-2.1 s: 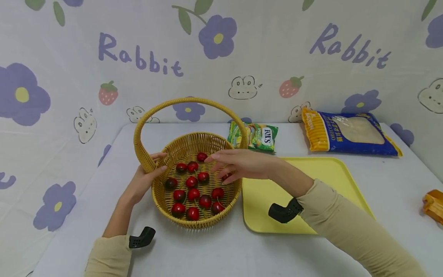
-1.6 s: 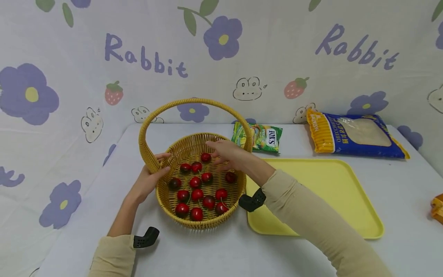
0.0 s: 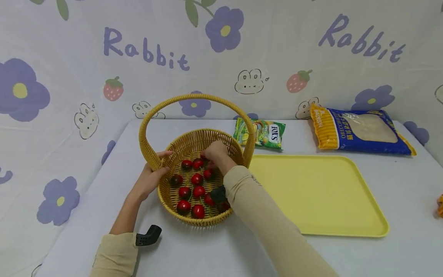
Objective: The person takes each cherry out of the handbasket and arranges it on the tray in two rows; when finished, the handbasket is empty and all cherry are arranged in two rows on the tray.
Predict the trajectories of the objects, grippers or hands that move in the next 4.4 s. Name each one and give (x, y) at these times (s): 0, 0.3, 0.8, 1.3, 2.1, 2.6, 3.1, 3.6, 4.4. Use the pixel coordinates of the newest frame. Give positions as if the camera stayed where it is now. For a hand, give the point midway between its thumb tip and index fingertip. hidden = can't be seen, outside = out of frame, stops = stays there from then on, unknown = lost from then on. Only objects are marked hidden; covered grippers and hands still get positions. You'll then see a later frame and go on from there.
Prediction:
red cherry: (204, 155) (204, 155) (202, 146) (203, 149) (252, 182) (270, 171) (263, 168) stops
right hand: (211, 151) (211, 153) (205, 145) (208, 149) (253, 178) (268, 166) (262, 163) (260, 165) (263, 163)

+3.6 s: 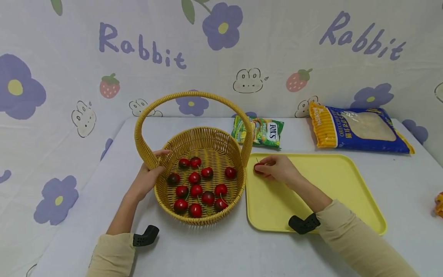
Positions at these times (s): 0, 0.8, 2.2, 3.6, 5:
red cherry: (230, 173) (230, 173) (230, 173) (230, 173) (231, 189)
right hand: (258, 164) (261, 161) (265, 160) (208, 166) (226, 184)

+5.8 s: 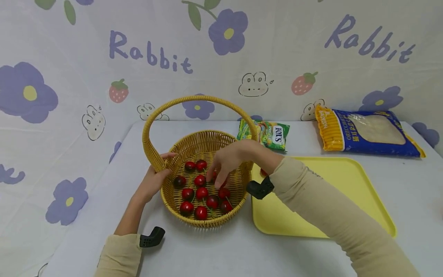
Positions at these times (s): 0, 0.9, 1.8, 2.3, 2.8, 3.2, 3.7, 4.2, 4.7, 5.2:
red cherry: (221, 179) (223, 179) (274, 179) (284, 170) (281, 172) stops
right hand: (218, 180) (225, 178) (272, 174) (281, 165) (278, 167) (277, 164) (278, 164) (285, 157) (278, 159) (249, 173)

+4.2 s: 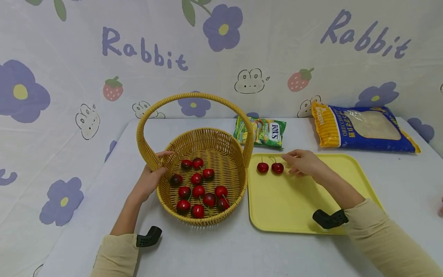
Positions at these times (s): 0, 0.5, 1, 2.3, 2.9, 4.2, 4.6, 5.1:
red cherry: (221, 192) (221, 192) (221, 192) (220, 192) (218, 183) (267, 154) (283, 151) (289, 162)
right hand: (281, 155) (275, 156) (245, 171) (221, 189) (220, 184) (265, 154) (280, 149) (285, 158)

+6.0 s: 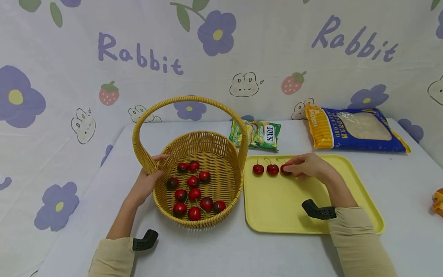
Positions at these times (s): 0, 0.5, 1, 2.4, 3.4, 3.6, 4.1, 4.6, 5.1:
red cherry: (219, 206) (219, 206) (219, 206) (219, 206) (219, 206) (215, 208) (207, 196) (205, 175) (215, 167)
right hand: (283, 165) (284, 163) (299, 137) (235, 170) (216, 202) (217, 205) (208, 191) (207, 171) (215, 164)

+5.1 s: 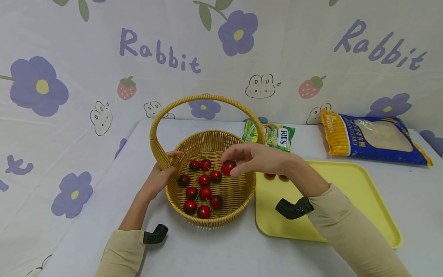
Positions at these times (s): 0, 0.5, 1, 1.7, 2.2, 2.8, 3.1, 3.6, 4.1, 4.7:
red cherry: (228, 168) (254, 167) (284, 169) (310, 170) (314, 173) stops
right hand: (229, 164) (253, 163) (280, 167) (304, 164) (309, 166) (308, 169) (308, 169) (308, 168) (310, 166) (312, 154)

